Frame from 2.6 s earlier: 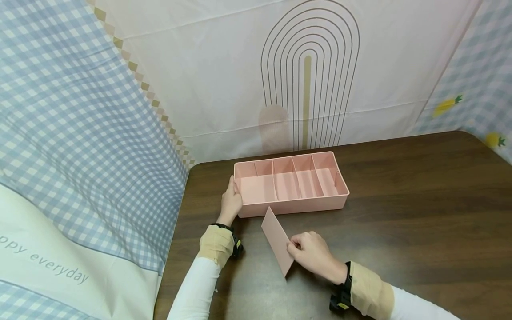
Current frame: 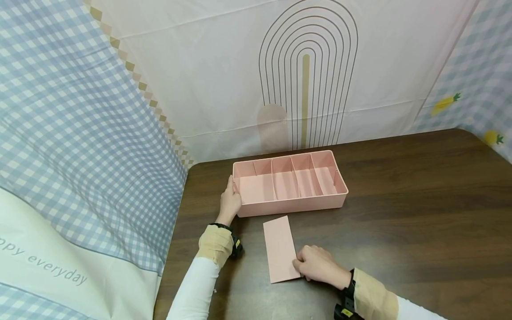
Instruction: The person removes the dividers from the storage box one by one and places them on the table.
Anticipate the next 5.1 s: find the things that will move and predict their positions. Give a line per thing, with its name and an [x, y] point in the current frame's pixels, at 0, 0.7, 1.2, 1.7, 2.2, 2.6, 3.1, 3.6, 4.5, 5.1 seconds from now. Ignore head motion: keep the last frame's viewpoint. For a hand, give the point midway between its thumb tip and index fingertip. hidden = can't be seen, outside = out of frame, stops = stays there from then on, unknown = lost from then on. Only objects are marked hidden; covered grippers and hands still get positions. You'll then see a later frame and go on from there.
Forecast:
right hand: [300, 268] [300, 270] [299, 269] [299, 268] [299, 261] [298, 255] [297, 247] [295, 239] [289, 227] [287, 222]

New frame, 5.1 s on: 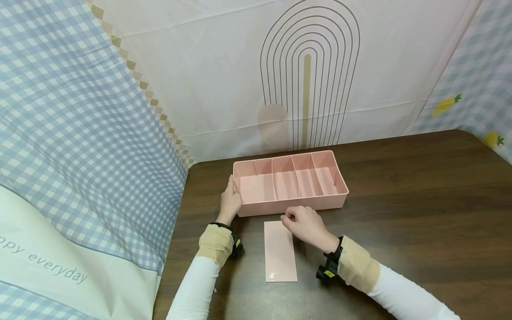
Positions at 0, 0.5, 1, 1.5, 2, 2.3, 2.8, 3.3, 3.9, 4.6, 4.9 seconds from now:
right hand: [287, 222] [286, 216] [284, 211] [283, 207] [282, 202] [282, 200] [281, 198] [279, 196] stops

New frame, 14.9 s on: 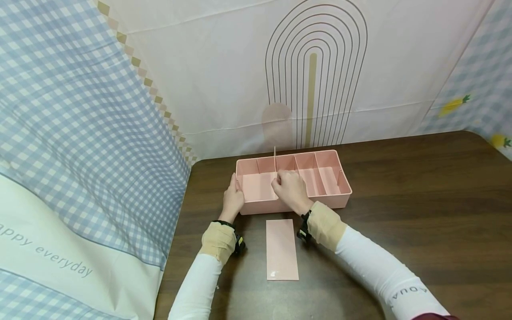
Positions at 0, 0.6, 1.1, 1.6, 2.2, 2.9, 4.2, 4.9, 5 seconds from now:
right hand: [281, 182] [281, 181] [280, 180] [280, 180] [281, 179] [281, 176] [286, 176] [292, 181] [293, 181]

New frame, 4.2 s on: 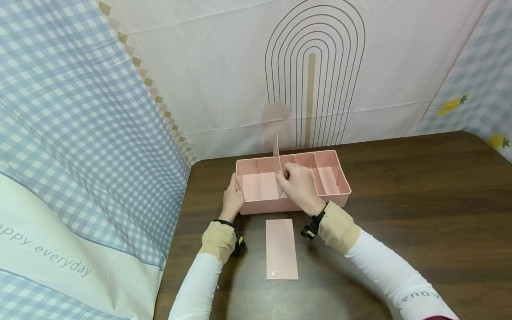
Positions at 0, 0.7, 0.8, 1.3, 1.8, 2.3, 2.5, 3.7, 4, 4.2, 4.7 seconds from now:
pink plastic divider: [278, 165] [281, 169] [281, 170] [284, 173] [289, 177] [294, 182] [296, 184] [302, 197] [304, 200] [305, 202] [306, 210]
right hand: [286, 176] [292, 180] [293, 181] [297, 186] [302, 191] [308, 196] [311, 198] [318, 211] [321, 214] [322, 215] [322, 224]

